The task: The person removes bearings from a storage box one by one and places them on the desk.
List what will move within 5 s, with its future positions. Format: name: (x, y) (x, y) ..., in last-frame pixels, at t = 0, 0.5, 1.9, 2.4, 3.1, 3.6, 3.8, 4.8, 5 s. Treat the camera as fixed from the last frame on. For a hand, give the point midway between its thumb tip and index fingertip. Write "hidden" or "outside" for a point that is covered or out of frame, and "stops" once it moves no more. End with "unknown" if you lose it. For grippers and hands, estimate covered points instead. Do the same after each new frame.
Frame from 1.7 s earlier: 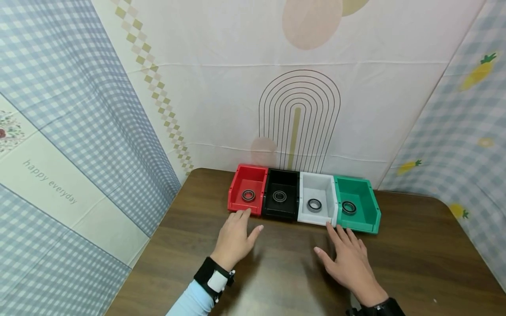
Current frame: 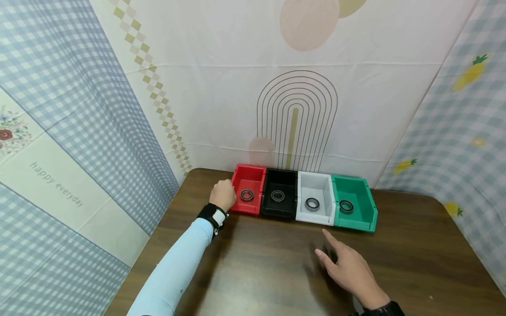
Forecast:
right hand: (321, 240) (316, 241) (312, 242) (307, 243) (301, 241) (297, 239) unknown

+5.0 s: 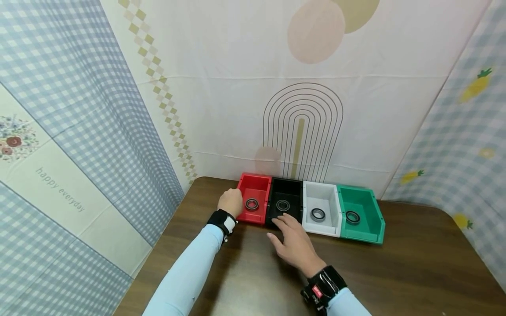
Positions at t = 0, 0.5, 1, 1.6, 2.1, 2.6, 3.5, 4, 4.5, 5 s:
right hand: (272, 227) (260, 220) (249, 217) (246, 210) (244, 208) (245, 208) stops

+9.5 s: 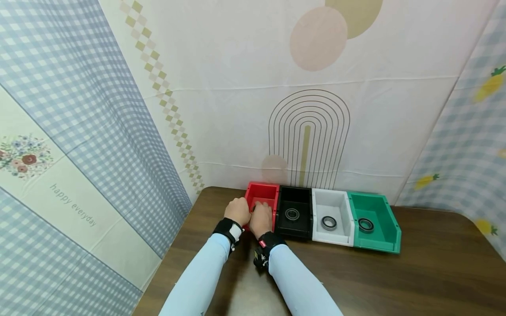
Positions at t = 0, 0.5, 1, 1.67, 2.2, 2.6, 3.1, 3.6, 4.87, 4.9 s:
black and silver ball bearing: hidden (252, 208) (252, 210) (252, 213) (254, 216) (254, 221) (252, 227) (246, 242) (245, 263) (245, 263)
right hand: (254, 211) (253, 207) (252, 208) (251, 212) (252, 214) (252, 218) (251, 225) (244, 241) (245, 262) (245, 262)

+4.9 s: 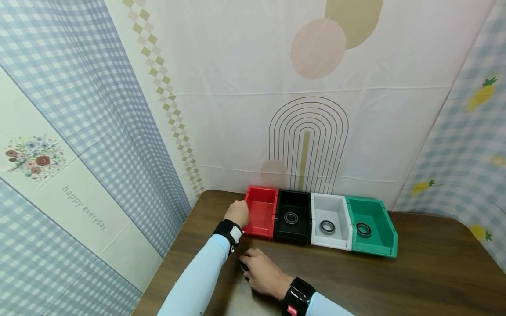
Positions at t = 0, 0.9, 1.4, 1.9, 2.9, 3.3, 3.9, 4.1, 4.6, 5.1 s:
right hand: (244, 266) (247, 271) (248, 271) (248, 271) (248, 271) (248, 270) (248, 270) (248, 269) (248, 267) (263, 255)

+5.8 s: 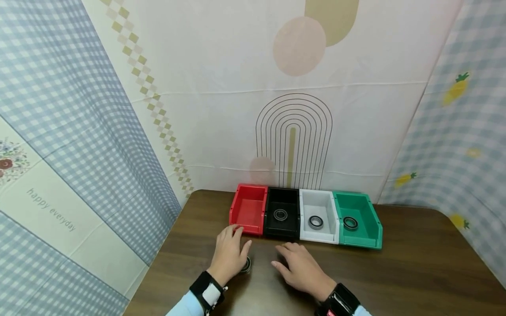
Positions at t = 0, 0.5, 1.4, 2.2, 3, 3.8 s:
left hand: (249, 234) (255, 240) (269, 220) (273, 208) stops

